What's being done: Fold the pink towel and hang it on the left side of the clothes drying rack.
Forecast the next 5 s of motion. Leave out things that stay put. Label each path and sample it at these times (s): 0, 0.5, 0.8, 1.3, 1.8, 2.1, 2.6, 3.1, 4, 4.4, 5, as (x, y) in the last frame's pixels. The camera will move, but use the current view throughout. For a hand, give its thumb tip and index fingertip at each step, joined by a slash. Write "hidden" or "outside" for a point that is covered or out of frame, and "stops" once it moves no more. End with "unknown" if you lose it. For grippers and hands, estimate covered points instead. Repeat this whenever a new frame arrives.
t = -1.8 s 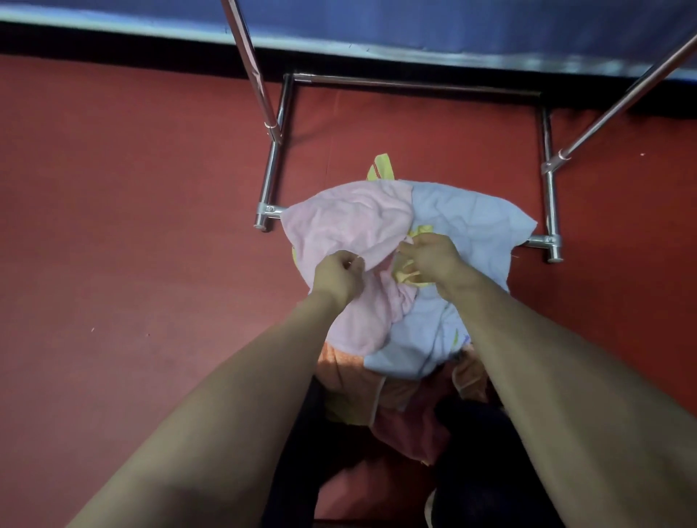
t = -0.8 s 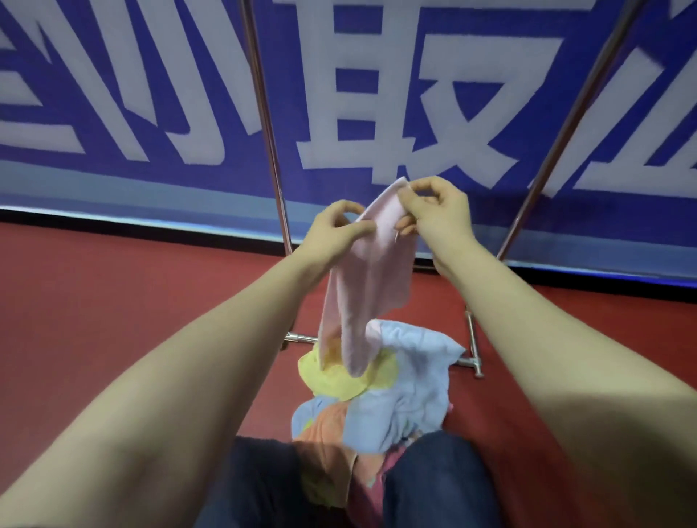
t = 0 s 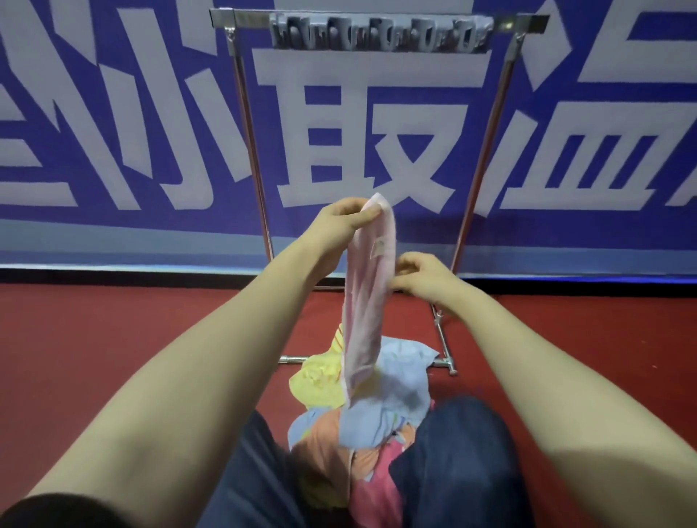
pink towel: (366, 296) (359, 314) (349, 309) (352, 329) (338, 328) (348, 312) (355, 315) (370, 312) (350, 307) stops
left hand: (380, 209)/(382, 215) (325, 203)/(333, 205) (303, 185)/(306, 187) (294, 178)/(296, 177) (315, 190)/(315, 182) (338, 189)/(339, 176) (358, 184)/(357, 178) (362, 178)/(381, 186) (332, 175)/(340, 177) (314, 180)/(319, 180) (294, 164)/(297, 172)
right hand: (387, 286)/(385, 278) (399, 332)/(410, 339) (392, 239)/(399, 250) (390, 197)/(387, 210) (371, 227)/(355, 212) (361, 208)/(361, 199) (369, 178)/(368, 184) (374, 177)/(384, 181) (396, 224)/(400, 236) (405, 227)/(423, 228) (398, 179)/(404, 178)

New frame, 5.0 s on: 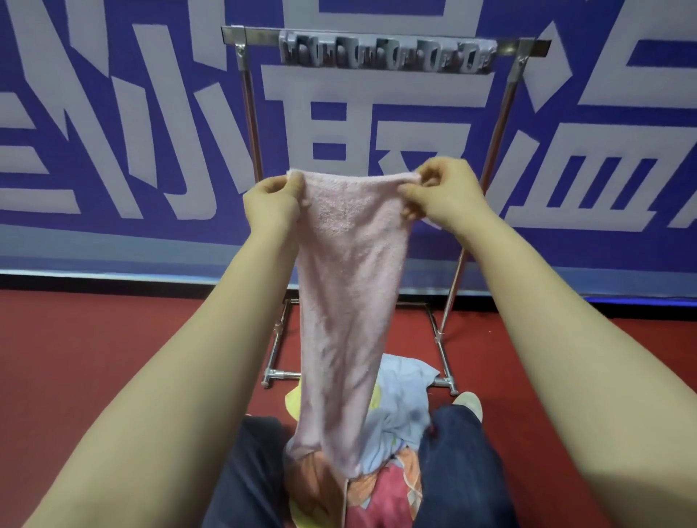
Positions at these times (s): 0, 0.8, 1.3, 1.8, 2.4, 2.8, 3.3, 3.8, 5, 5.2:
pink towel: (346, 316) (375, 273) (375, 282) (376, 286) (383, 304) (372, 313) (380, 290) (405, 290) (373, 239) (373, 248)
left hand: (300, 170)/(303, 179) (311, 115)/(322, 122) (316, 89)/(327, 98) (319, 86)/(328, 100) (337, 103)/(342, 120) (390, 110)/(391, 125) (366, 57)/(403, 111) (403, 106)/(396, 118) (383, 198)/(379, 185) (382, 207)/(378, 203)
right hand: (403, 188)/(409, 187) (447, 122)/(444, 119) (460, 98)/(463, 103) (472, 111)/(464, 119) (430, 126)/(426, 133) (398, 103)/(397, 118) (403, 109)/(399, 111) (431, 103)/(407, 101) (385, 48)/(394, 37) (408, 20)/(415, 15)

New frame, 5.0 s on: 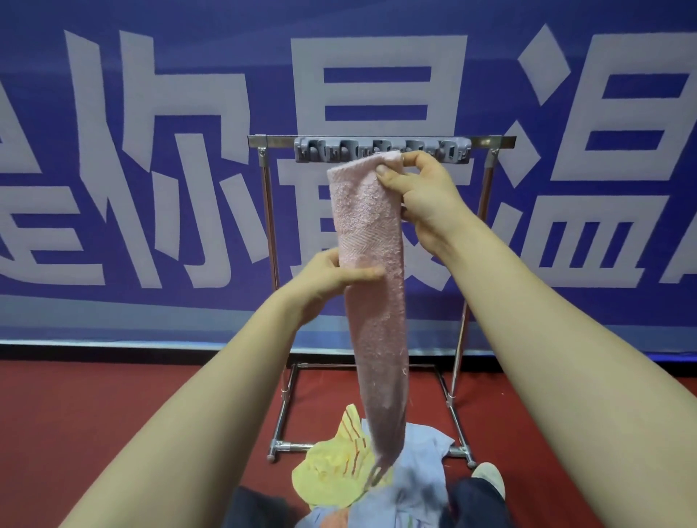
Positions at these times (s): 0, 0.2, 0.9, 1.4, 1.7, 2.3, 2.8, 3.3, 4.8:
pink towel: (376, 310) (376, 319) (375, 355) (390, 297) (398, 331) (389, 318) (376, 281) (351, 267) (319, 224)
left hand: (383, 276)/(379, 264) (383, 282)/(379, 278) (355, 249)/(362, 250) (339, 307)/(340, 316) (352, 226)/(364, 236) (363, 196)/(366, 196) (348, 181)/(369, 210) (322, 169)/(335, 183) (293, 160)/(296, 168)
right hand: (379, 170)/(385, 162) (394, 152)/(399, 148) (387, 247)/(373, 285) (379, 247)/(373, 252) (370, 253)/(363, 255) (387, 251)/(381, 271) (371, 192)/(362, 205) (333, 162)/(329, 171) (314, 153)/(310, 163)

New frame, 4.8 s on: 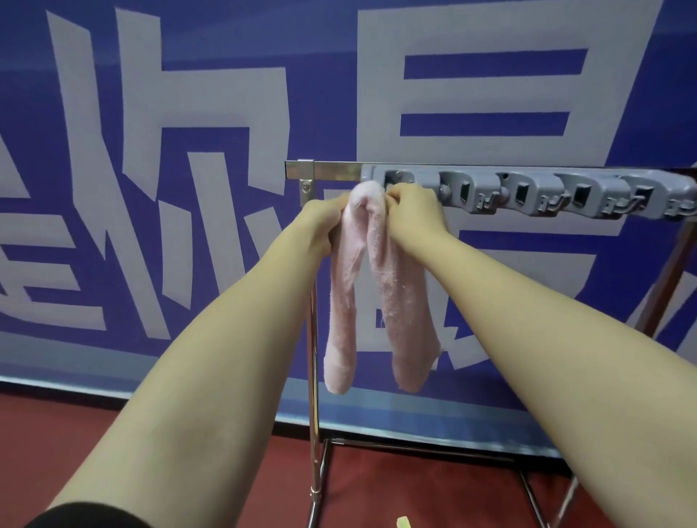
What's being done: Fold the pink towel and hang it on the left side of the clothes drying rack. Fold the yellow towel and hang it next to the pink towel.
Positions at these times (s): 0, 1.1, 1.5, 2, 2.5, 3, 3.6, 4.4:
pink towel: (379, 283) (359, 302) (372, 315) (437, 451) stops
yellow towel with red stripes: (403, 523) (403, 523) (403, 523) (403, 523) (403, 523) (403, 523) outside outside
left hand: (358, 204)/(362, 217) (350, 227)/(359, 245) (347, 246)/(377, 265) (367, 369)/(361, 358) outside outside outside outside
right hand: (396, 195)/(387, 211) (382, 242)/(362, 255) (369, 274)/(351, 293) (430, 354)/(434, 357) outside outside outside outside

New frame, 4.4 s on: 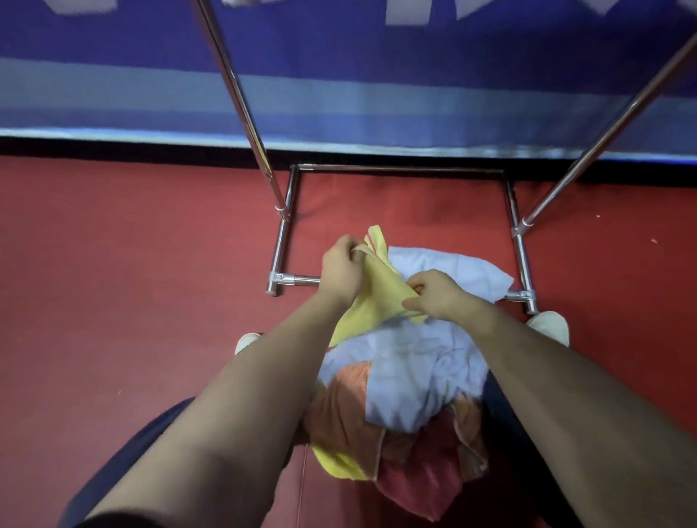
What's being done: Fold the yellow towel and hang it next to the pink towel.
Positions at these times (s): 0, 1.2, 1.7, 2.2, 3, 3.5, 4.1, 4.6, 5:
yellow towel with red stripes: (372, 292) (393, 169) (421, 258) (455, 252) (414, 288) (443, 300) (386, 349) (416, 341) (555, 255)

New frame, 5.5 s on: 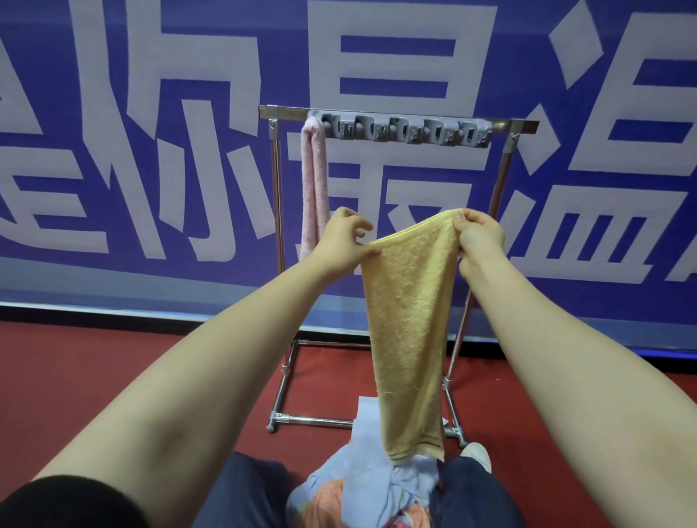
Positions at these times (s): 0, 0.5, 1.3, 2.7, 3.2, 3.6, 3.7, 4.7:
yellow towel with red stripes: (409, 335) (381, 338) (380, 333) (387, 329) (377, 327) (377, 329) (381, 330) (386, 312)
left hand: (381, 245)/(375, 230) (339, 202)/(337, 204) (325, 181)/(322, 187) (372, 149)/(410, 181) (390, 181)/(385, 180) (396, 166)/(388, 165) (401, 168)/(385, 170) (374, 179)/(372, 192)
right hand: (456, 216)/(455, 210) (436, 216)/(436, 214) (428, 199)/(425, 203) (395, 175)/(402, 178) (417, 180)/(405, 180) (403, 182)/(397, 186) (402, 177)/(401, 175) (413, 220)/(379, 258)

